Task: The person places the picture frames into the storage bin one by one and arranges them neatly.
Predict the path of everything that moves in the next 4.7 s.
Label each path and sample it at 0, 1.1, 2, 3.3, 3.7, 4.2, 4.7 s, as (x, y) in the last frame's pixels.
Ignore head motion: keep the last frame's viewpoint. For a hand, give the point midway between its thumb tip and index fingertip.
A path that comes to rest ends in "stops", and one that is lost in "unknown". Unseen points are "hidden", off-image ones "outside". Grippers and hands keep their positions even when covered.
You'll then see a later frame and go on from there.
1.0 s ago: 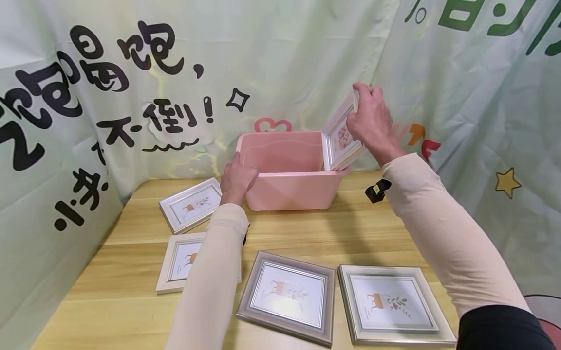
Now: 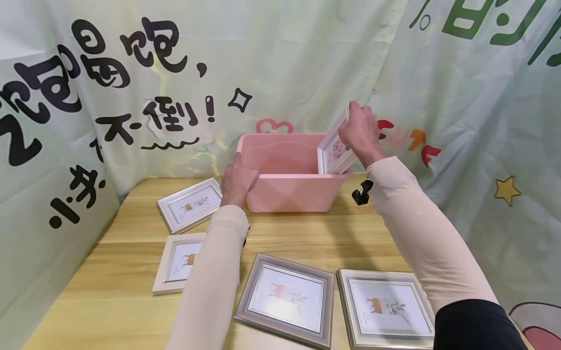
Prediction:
white picture frame: (337, 148) (330, 158) (326, 162) (324, 166) (324, 165) stops
right hand: (352, 114) (342, 131) (338, 139) (335, 150) (333, 152) (338, 147) (338, 141)

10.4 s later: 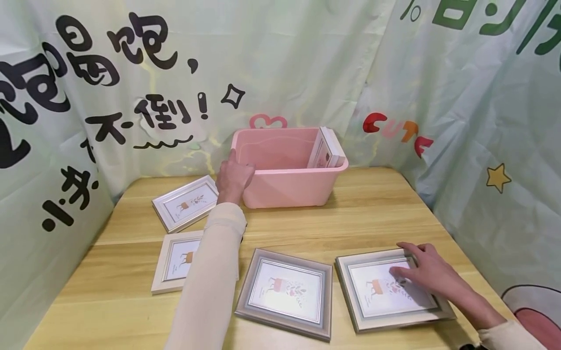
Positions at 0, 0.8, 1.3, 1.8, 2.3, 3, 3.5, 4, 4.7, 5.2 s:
champagne silver picture frame: (391, 287) (394, 280) (397, 273) (402, 268) (407, 262) (402, 239) (392, 213) (390, 187) (371, 158) (356, 141)
right hand: (401, 258) (404, 248) (414, 235) (418, 227) (412, 218) (404, 195) (397, 168) (399, 138) (387, 104) (372, 88)

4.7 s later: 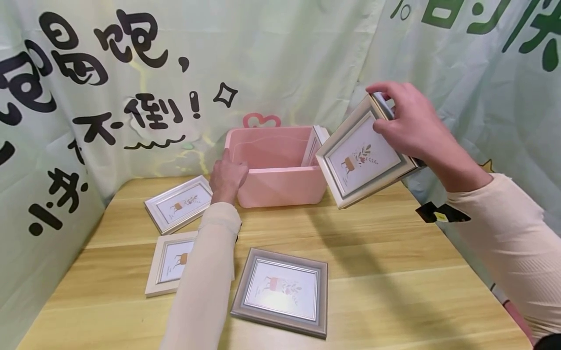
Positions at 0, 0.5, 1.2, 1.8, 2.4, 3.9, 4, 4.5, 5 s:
champagne silver picture frame: (364, 156) (349, 139) (338, 127) (331, 119) (326, 123) (315, 142) (314, 143) (311, 149) (307, 154)
right hand: (379, 102) (365, 86) (354, 74) (348, 69) (342, 76) (322, 105) (322, 106) (319, 114) (315, 119)

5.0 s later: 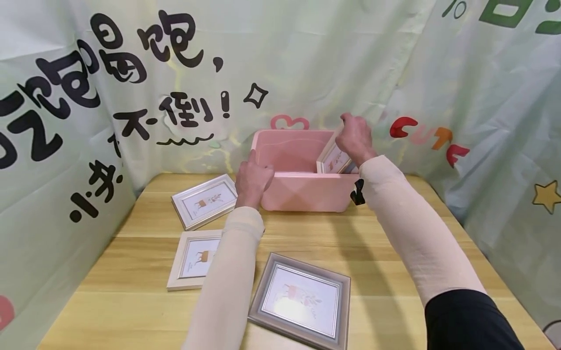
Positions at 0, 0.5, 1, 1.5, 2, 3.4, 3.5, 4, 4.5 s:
right hand: (348, 124) (345, 130) (343, 141) (340, 146) (336, 144) (338, 190) (338, 197) (338, 218) (336, 250)

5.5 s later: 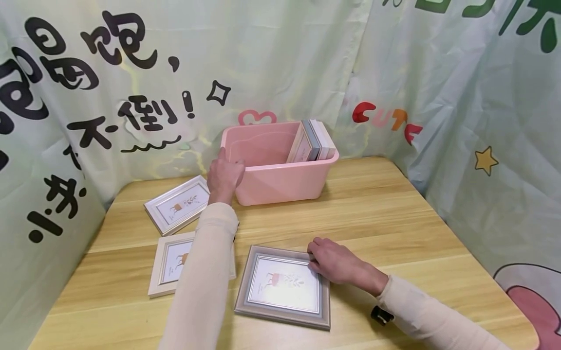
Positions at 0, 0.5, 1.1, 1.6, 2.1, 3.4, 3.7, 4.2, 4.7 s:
dark gray picture frame: (284, 285) (286, 280) (291, 268) (293, 256) (293, 244) (297, 240) (300, 235) (304, 226) (306, 220)
right hand: (315, 263) (316, 256) (317, 241) (319, 231) (322, 226) (335, 221) (340, 215) (341, 206) (332, 207)

